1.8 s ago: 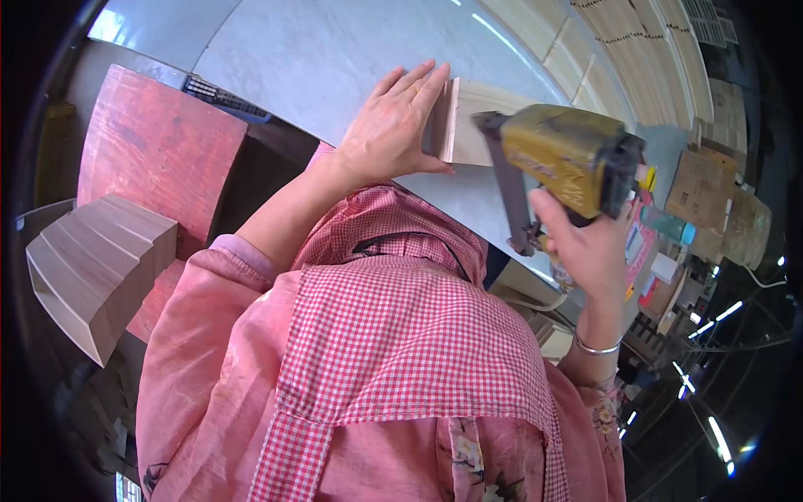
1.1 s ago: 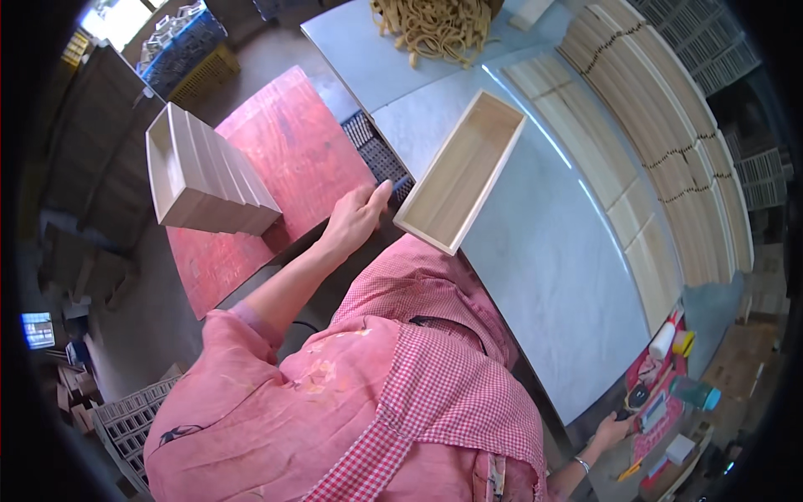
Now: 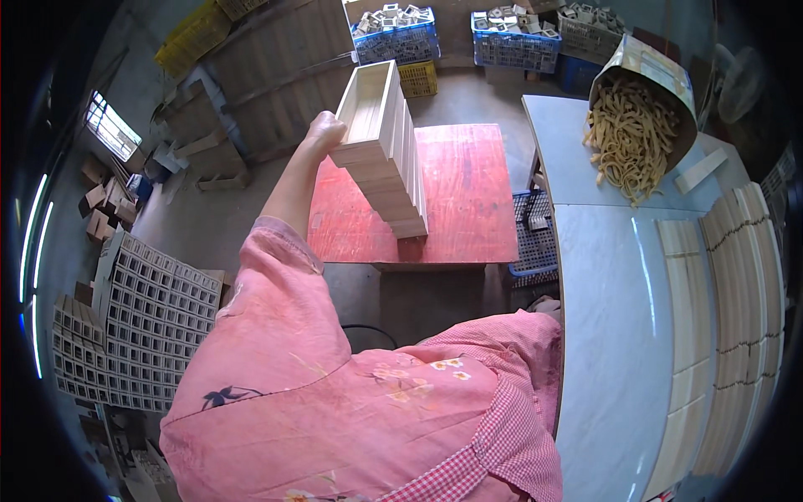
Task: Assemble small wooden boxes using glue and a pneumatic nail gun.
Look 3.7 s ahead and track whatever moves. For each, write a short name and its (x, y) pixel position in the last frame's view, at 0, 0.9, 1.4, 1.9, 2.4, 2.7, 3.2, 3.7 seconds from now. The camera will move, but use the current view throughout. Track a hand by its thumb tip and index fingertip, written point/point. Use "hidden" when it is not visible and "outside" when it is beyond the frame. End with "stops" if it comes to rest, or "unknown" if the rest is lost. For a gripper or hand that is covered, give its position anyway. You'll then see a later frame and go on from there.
grooved wooden strip / box frame: (675, 358) (683, 362) (688, 365) (670, 364) (659, 376) (627, 378) (630, 373) (635, 371)
left hand: (336, 129)/(337, 130) (349, 100)/(357, 97) (617, 235)/(614, 230) (656, 234)/(664, 236) (615, 284)/(626, 291) (618, 303)/(629, 309) (619, 316)/(630, 310) (586, 337)/(631, 307)
right hand: outside outside (645, 462)/(660, 454) (628, 485)/(631, 490) (623, 453)/(638, 443) (605, 419)/(616, 413) (604, 389)/(614, 399) (604, 389)/(615, 397)

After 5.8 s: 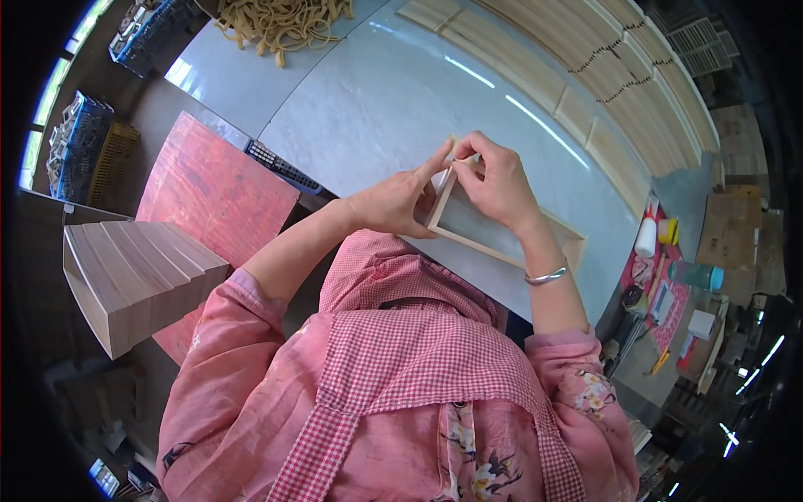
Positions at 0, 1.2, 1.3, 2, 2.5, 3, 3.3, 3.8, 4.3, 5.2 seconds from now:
grooved wooden strip / box frame: (508, 223) (504, 218) (503, 219) (504, 217) (508, 220) (508, 223) (510, 224) (517, 207) stops
tan rubber band: (457, 156) (504, 263) (498, 260) hidden hidden hidden hidden hidden hidden hidden
left hand: (427, 234)/(448, 150) (415, 224)/(441, 157) (413, 225)/(440, 158) (423, 207)/(434, 171) (425, 185)/(424, 183) (423, 201)/(425, 186) (426, 204)/(429, 187) (444, 141)/(439, 160) (428, 188)/(433, 174) (410, 189)/(407, 179)
right hand: (469, 161)/(470, 157) (561, 290)/(569, 274) (571, 280)/(586, 258) (560, 274)/(573, 254) (560, 276)/(572, 255) (559, 287)/(567, 267) (560, 286)/(567, 266) (595, 240)/(573, 246) (565, 270)/(566, 251) (636, 230)/(647, 240)

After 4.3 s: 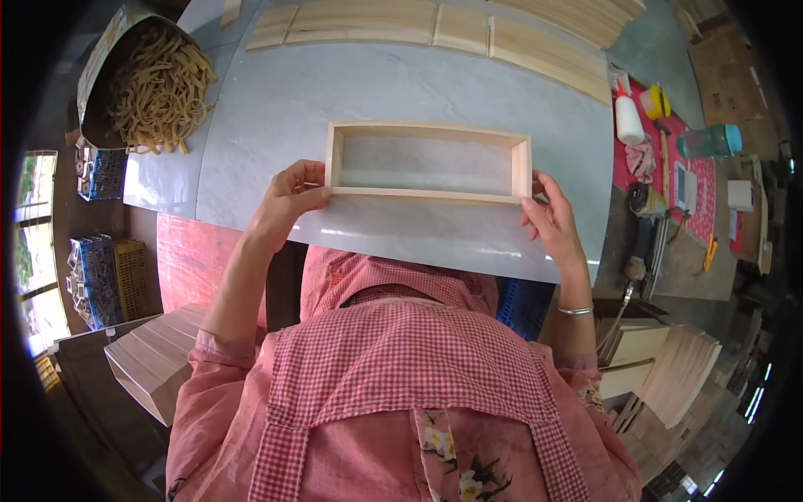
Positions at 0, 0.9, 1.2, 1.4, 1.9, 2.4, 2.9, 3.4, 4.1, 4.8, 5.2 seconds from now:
white glue bottle with red nozzle: (627, 118) (621, 111) (641, 123) (569, 139) (413, 190) (407, 178) (403, 145) (435, 137) (525, 161) (582, 184) (587, 220)
left hand: (328, 190)/(333, 172) (319, 197)/(319, 187) (345, 201)/(324, 165) (351, 190)/(332, 157) (359, 191)/(339, 157) (358, 192)/(339, 158) (359, 194)/(341, 159) (359, 194)/(340, 159) (354, 193)/(335, 159) (351, 192)/(332, 159) unknown
right hand: (523, 202)/(522, 179) (614, 117)/(633, 123) (645, 128)/(644, 131) (585, 145)/(587, 135) (417, 201)/(440, 163) (407, 192)/(434, 152) (397, 154)/(429, 121) (427, 145)/(463, 117) (520, 165)/(555, 148) (581, 187)/(608, 178) (586, 223)/(613, 213)

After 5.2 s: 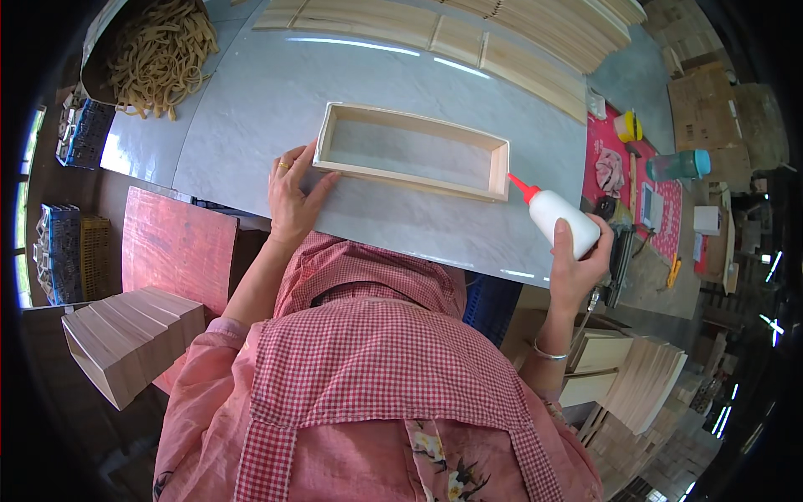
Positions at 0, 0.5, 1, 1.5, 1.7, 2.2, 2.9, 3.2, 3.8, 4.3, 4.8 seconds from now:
white glue bottle with red nozzle: (561, 222) (562, 234) (393, 182) (440, 197) (474, 209) (539, 236) (578, 204) (608, 149) (599, 141) stops
right hand: (560, 224)/(586, 218) (569, 237)/(595, 227) (401, 187)/(430, 159) (445, 203)/(475, 178) (481, 213)/(508, 190) (544, 239)/(566, 229) (581, 208)/(594, 209) (601, 151)/(614, 165) (612, 169)/(608, 173) (645, 298)/(646, 308) (571, 371)/(562, 392)

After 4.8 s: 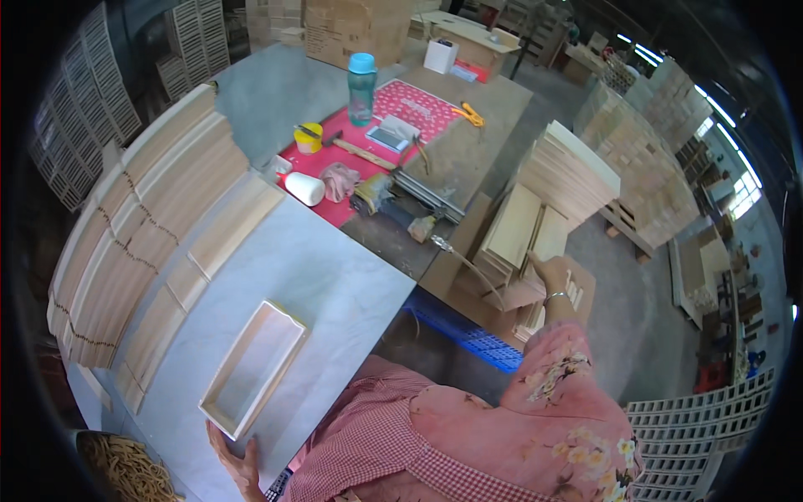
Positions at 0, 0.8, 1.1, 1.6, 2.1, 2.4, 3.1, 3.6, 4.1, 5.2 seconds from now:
thin wooden base panel: (547, 238) (541, 211) (269, 316) (248, 363) (253, 364) (255, 367) (258, 363) (258, 366) (261, 373) (256, 366)
left hand: (250, 440)/(213, 416) (253, 446)/(216, 426) (253, 442)/(231, 433) (245, 429)/(235, 427) (244, 432)/(235, 431) (244, 434)/(235, 431) (243, 440)/(236, 440) (227, 440)/(225, 433) (214, 422)/(214, 416) (299, 342)/(271, 331)
right hand: (530, 255)/(550, 266) (524, 245)/(549, 238) (358, 319)/(312, 274) (293, 329)/(237, 319) (294, 337)/(246, 325) (294, 343)/(245, 330) (323, 318)/(325, 317) (312, 304)/(310, 303) (287, 303)/(286, 300) (323, 329)/(323, 324)

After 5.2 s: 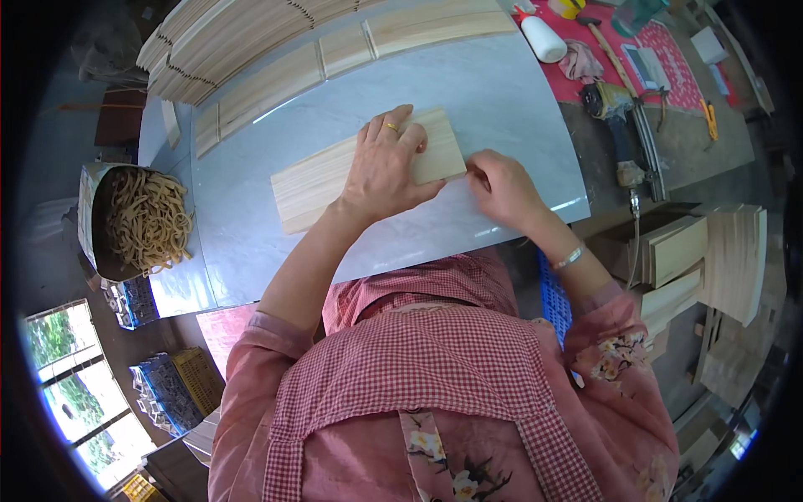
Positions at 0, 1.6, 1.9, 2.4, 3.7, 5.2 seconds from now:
yellow pneumatic nail gun: (615, 123) (619, 116) (623, 113) (606, 137) (563, 167) (459, 182)
grooved wooden strip / box frame: (369, 203) (369, 203) (369, 203) (369, 203) (408, 179) (402, 153)
thin wooden base panel: (368, 171) (368, 166) (368, 166) (368, 166) (393, 154) (395, 144)
left hand: (436, 178)/(416, 147) (446, 166)/(425, 130) (454, 165)/(430, 135) (457, 161)/(439, 122) (332, 201)/(326, 170) (365, 205)/(342, 176)
right hand: (470, 183)/(474, 178) (619, 146)/(637, 129) (623, 133)/(637, 119) (586, 167)/(594, 159) (530, 207)/(537, 194) (418, 234)/(424, 209)

